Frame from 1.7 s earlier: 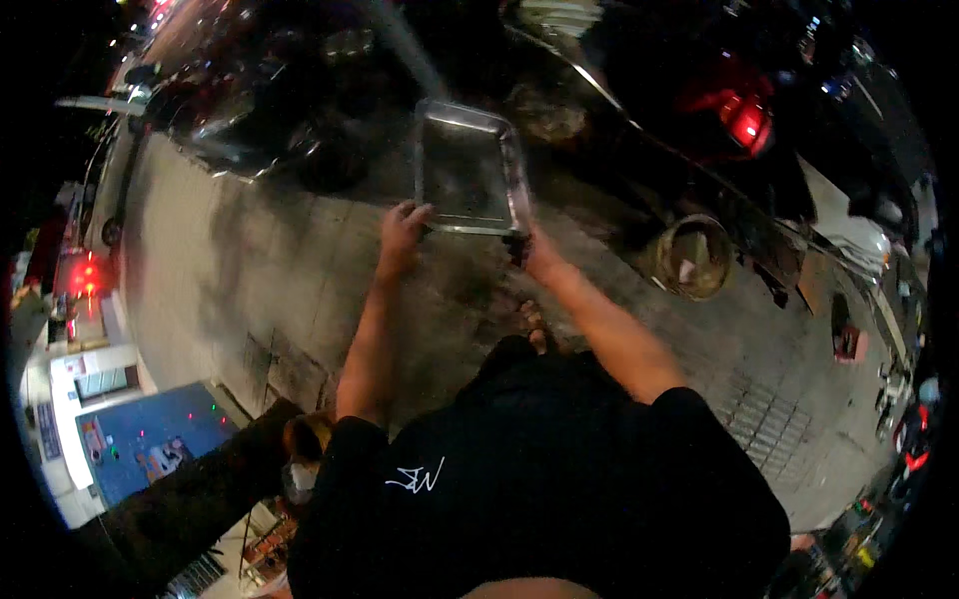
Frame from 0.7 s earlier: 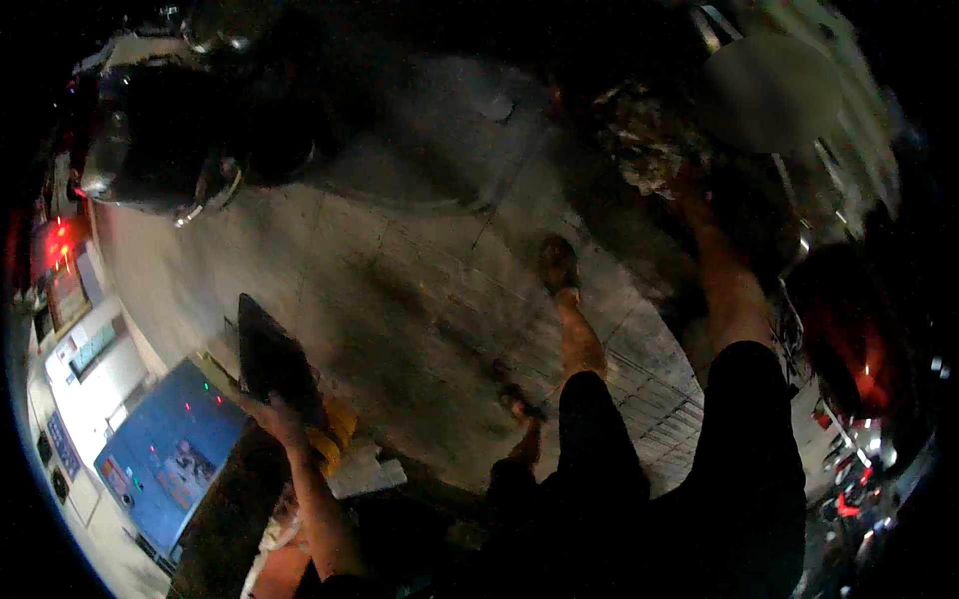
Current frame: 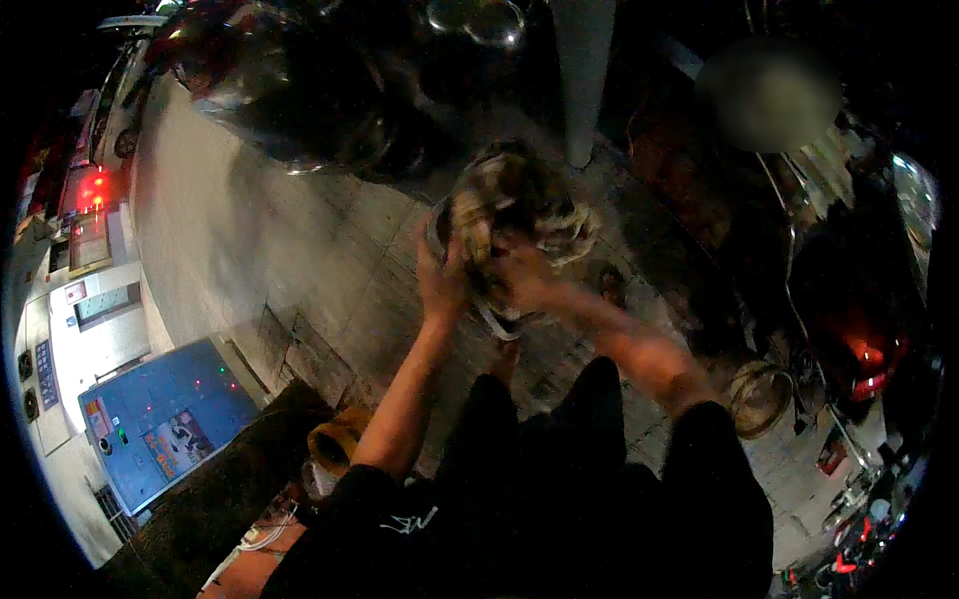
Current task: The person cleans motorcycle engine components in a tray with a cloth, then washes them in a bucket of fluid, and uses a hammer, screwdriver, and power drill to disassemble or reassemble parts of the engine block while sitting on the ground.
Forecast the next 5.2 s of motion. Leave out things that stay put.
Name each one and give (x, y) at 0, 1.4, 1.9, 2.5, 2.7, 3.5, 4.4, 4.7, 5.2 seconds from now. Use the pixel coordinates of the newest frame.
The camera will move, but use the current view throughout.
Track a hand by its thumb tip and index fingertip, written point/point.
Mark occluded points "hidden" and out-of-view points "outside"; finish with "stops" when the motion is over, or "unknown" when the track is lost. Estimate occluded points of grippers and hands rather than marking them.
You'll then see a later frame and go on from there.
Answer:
rectangular metal tray: (468, 277) (657, 201) (772, 18) hidden hidden (407, 131) (725, 514) (743, 535) (693, 560)
dirty patterned cloth: (517, 217) (685, 155) (867, 295) (711, 111) (586, 67) (682, 145) (782, 441) hidden hidden
left hand: (446, 235)/(429, 213) (583, 143)/outside unknown
right hand: (489, 282)/(480, 245) (642, 68)/(654, 61) (521, 133)/(551, 56) (695, 25)/(713, 39) outside/(586, 8) (749, 86)/(744, 91) (620, 559)/(617, 550) (709, 557)/(704, 549) (673, 574)/(673, 566)

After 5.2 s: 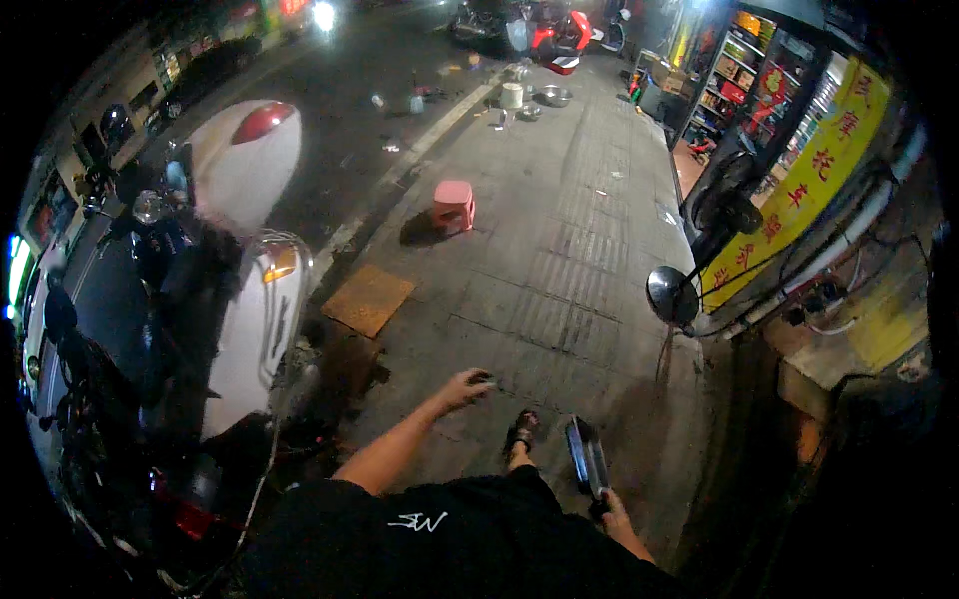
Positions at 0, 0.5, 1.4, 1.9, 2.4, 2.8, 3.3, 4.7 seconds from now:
rectangular metal tray: (586, 457) (631, 314) (594, 159) (556, 120) (528, 100) (513, 81) (501, 55) (474, 55)
left hand: (487, 386)/(485, 379) (394, 391)/(394, 403) (468, 207)/(465, 213) (447, 117)/(446, 121) (438, 116)/(438, 120) (428, 80)/(427, 83) (448, 55)/(447, 58) (477, 54)/(478, 55)
right hand: (608, 487)/(598, 488) (646, 358)/(641, 359) (617, 193)/(615, 195) (576, 146)/(576, 147) (543, 123)/(544, 124) (525, 102)/(526, 103) (515, 72)/(514, 77) (465, 66)/(462, 67)

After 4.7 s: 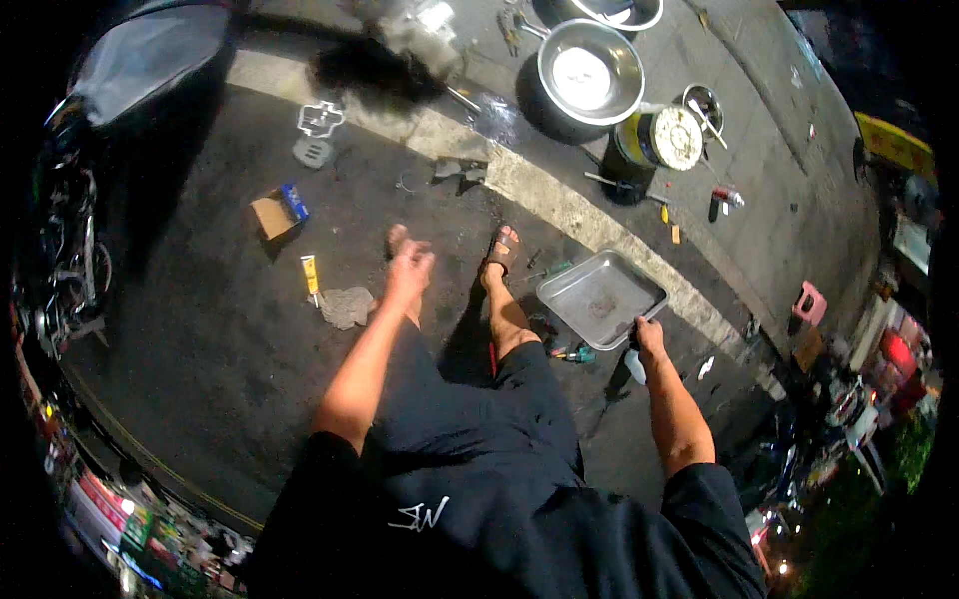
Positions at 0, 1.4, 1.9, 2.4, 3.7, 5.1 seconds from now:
rectangular metal tray: (602, 298) (633, 261) (630, 248) (630, 248) (630, 248) hidden
white plastic bucket: (659, 136) (659, 136) (659, 136) (660, 145) (586, 195) (186, 248)
left hand: (430, 255)/(427, 243) (435, 175)/(441, 158) (419, 159)/(419, 146) (404, 179)/(400, 166) (420, 187)/(425, 167) (186, 304)/(171, 310)
right hand: (639, 316)/(635, 324) (639, 292)/(634, 292) (679, 166)/(671, 166) (677, 171)/(671, 168) (604, 164)/(615, 152) (474, 151)/(479, 148)

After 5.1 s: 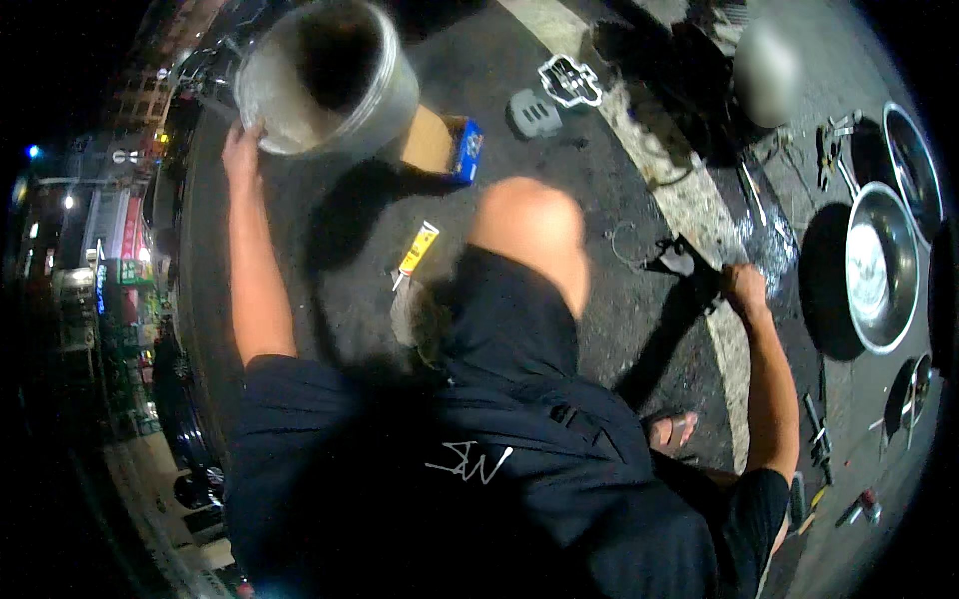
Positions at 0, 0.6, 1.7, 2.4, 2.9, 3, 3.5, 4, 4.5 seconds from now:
white plastic bucket: (327, 81) (360, 193) (372, 184) stops
flat metal bracket: (689, 267) (529, 92) (695, 226) hidden hidden hidden (699, 272) hidden hidden
blue cardboard box: (441, 145) (441, 145) (456, 139) (469, 166) (507, 170) (505, 171) (440, 161) (366, 174) hidden
left hand: (260, 119)/(248, 114) (327, 225)/(318, 226) (485, 158)/(471, 148) (437, 162)/(429, 152) (518, 194)/(500, 147) (513, 194)/(500, 148) (447, 177)/(429, 127) (370, 174)/(344, 144) (399, 194)/(399, 181)
right hand: (724, 278)/(730, 279) (589, 89)/(594, 82) (708, 291)/(714, 286) (692, 311)/(698, 306) (700, 318)/(705, 311) (698, 316)/(703, 311) (703, 310)/(703, 311) (700, 310)/(703, 315) (704, 300)/(711, 310)

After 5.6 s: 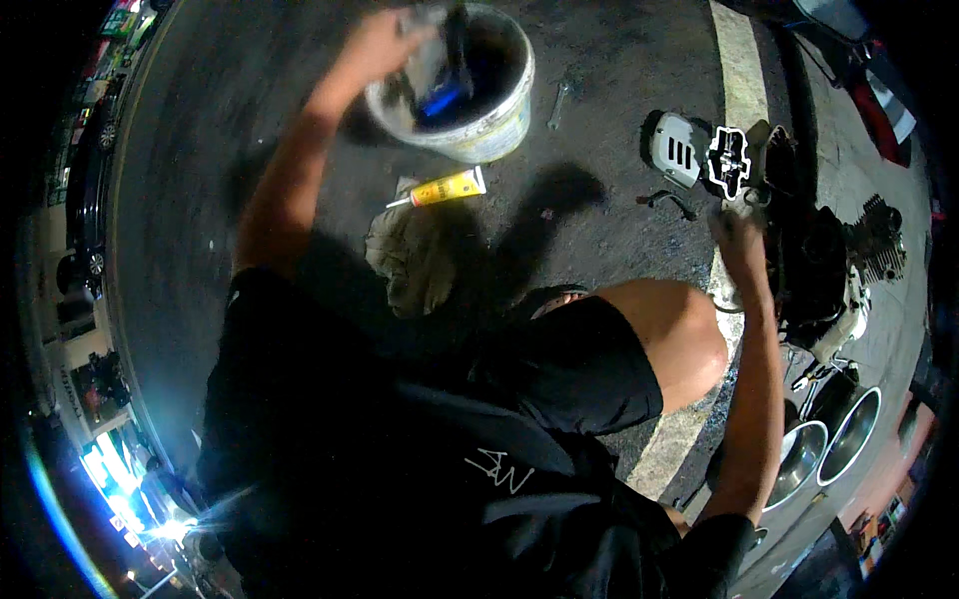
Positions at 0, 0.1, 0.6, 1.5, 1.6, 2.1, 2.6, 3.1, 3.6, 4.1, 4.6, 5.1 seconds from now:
flat metal bracket: (435, 52) (444, 88) hidden hidden hidden hidden hidden hidden hidden hidden hidden hidden
yellow sealant tube: (445, 189) (445, 189) (445, 189) (445, 189) (445, 189) (445, 189) (445, 189) (445, 189) (458, 194) (548, 210) (657, 307) (690, 250)
left hand: (432, 38)/(418, 31) (449, 77)/(439, 68) (568, 169)/(569, 151) (607, 288)/(609, 276) (620, 303)/(621, 296) (486, 178)/(477, 167) (504, 177)/(496, 172) (454, 94)/(446, 81) (438, 208)/(429, 186) (527, 224)/(528, 192) (656, 292)/(676, 299) (752, 290)/(763, 287)
right hand: (709, 222)/(714, 217) (701, 291)/(704, 286) unknown

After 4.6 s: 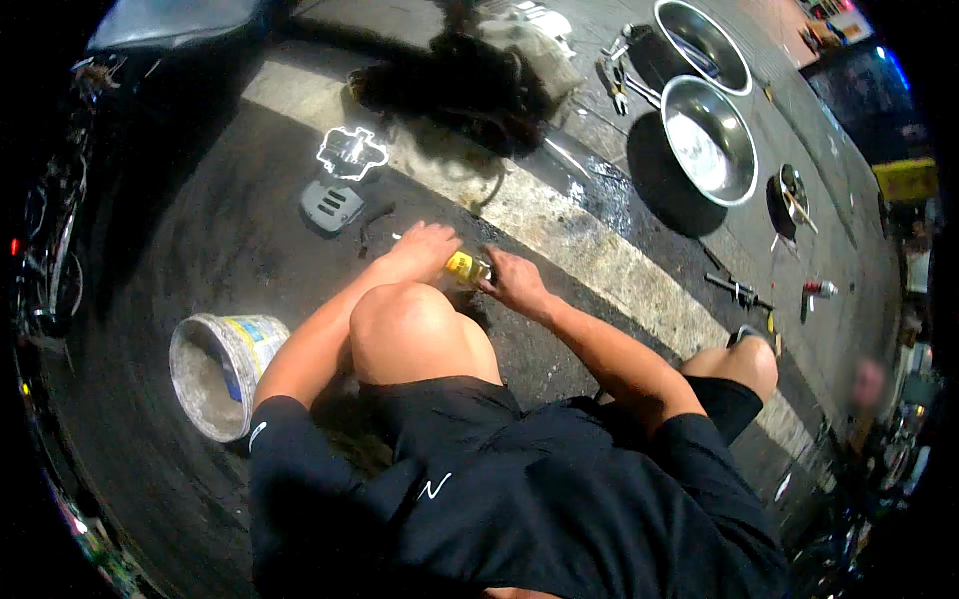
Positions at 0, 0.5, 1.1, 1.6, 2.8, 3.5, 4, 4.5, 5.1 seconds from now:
yellow sealant tube: (462, 267) (435, 211) stops
small hammer: hidden hidden (579, 442) (593, 426) (716, 370) hidden hidden hidden hidden
left hand: (439, 268)/(454, 249) (446, 174)/(453, 155) (545, 166)/(548, 160) (578, 244)/(587, 238) (535, 176)/(537, 188) (674, 218)/(666, 222) (316, 149)/(316, 161) (343, 155)/(340, 165) (346, 145)/(346, 158)
right hand: (478, 280)/(484, 247) (654, 226)/(658, 224) (604, 469)/(602, 472) (581, 443)/(594, 440) (672, 257)/(673, 249) (678, 270)/(680, 265) (681, 221)/(681, 212) (651, 277)/(652, 269) (627, 321)/(630, 320)

